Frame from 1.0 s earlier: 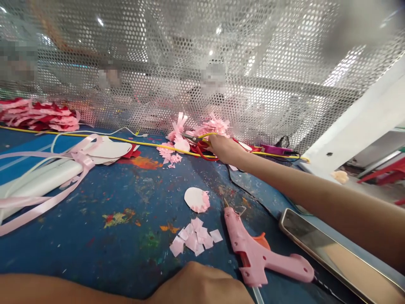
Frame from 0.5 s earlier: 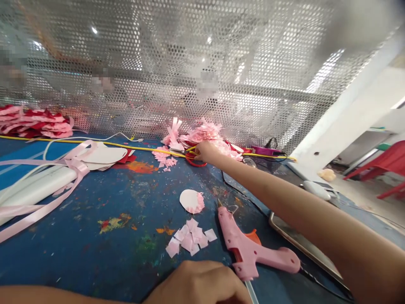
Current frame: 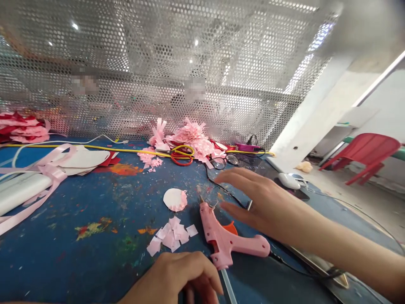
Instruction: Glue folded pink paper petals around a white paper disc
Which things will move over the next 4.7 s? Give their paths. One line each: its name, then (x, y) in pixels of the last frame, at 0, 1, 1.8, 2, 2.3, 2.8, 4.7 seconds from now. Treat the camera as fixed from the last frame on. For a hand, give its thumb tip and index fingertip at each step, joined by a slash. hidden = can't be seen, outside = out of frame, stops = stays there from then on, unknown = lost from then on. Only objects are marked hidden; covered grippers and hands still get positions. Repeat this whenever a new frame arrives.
pink hot glue gun: (223, 237) (223, 237) (223, 237) (223, 237) (221, 236) (238, 207) (224, 233)
smartphone: (307, 256) (301, 210) (304, 221) (305, 224) stops
small pink paper petal: hidden hidden outside outside (216, 293) (171, 200) (178, 205)
left hand: outside/(216, 303) outside outside (209, 301)/(212, 301) (204, 289)/(208, 290) (170, 197)/(160, 193) (178, 205)/(164, 191)
right hand: (220, 199)/(211, 183) (301, 219)/(300, 198) (305, 233)/(296, 204) (296, 228)/(289, 203) (247, 255)/(222, 228) (236, 206)/(229, 200) (238, 219)/(218, 217)

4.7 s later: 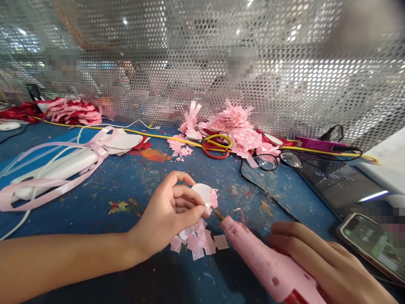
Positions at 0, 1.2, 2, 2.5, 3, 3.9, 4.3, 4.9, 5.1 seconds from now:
pink hot glue gun: (272, 266) (265, 232) stops
small pink paper petal: (207, 210) (267, 275) (272, 284) (273, 291) (274, 292) (271, 294) (266, 292) stops
left hand: (207, 210)/(191, 188) (278, 278)/(238, 225) (260, 273)/(254, 246) (253, 276)/(259, 254) (252, 277)/(262, 260) (247, 280)/(264, 266) (244, 276)/(266, 265) (242, 276)/(258, 270) (241, 277)/(257, 267)
right hand: (299, 254)/(264, 240) (279, 275)/(271, 275) (284, 279)/(277, 291) (283, 279)/(280, 293) (289, 286)/outside (282, 287)/outside (278, 287)/(275, 303) (276, 287)/(272, 303) (274, 289)/(270, 303)

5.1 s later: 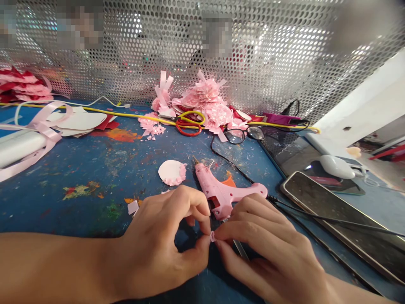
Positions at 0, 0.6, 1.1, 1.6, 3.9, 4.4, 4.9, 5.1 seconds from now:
small pink paper petal: (213, 236) (213, 237) (213, 239) (212, 238) (157, 125) (154, 124) hidden hidden
left hand: (197, 230)/(206, 218) (198, 233)/(211, 217) (197, 234)/(207, 221) (199, 229)/(205, 217) (135, 138)/(157, 128) (140, 134)/(150, 143) (189, 189)/(195, 188) (192, 217)/(189, 212)

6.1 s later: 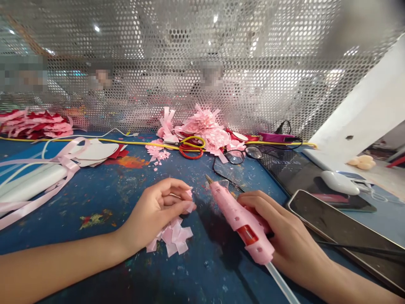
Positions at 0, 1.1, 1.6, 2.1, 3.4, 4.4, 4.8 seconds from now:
pink hot glue gun: (244, 221) (249, 245) (238, 222) (230, 219) stops
small pink paper petal: (191, 205) (187, 198) (188, 199) (218, 253) (218, 258) (222, 266) (224, 267)
left hand: (192, 202)/(189, 192) (187, 195)/(170, 182) (186, 196)/(168, 185) (214, 249)/(189, 221) (217, 259)/(193, 226) (214, 264)/(223, 275) (214, 266)/(225, 280)
right hand: (243, 222)/(236, 212) (246, 234)/(236, 237) (238, 223)/(230, 210) (226, 260)/(217, 252) (235, 259)/(223, 268) (235, 264)/(245, 271) (235, 266)/(231, 264)

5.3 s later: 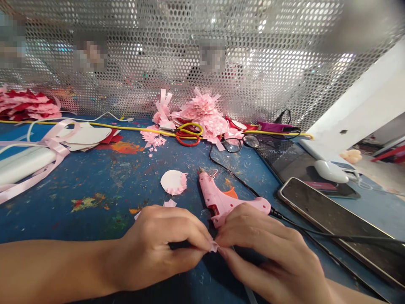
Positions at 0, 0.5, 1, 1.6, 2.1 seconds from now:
left hand: (204, 245)/(214, 258) (200, 238)/(198, 238) (199, 241)/(192, 238) (198, 240)/(191, 235) (198, 242)/(200, 244)

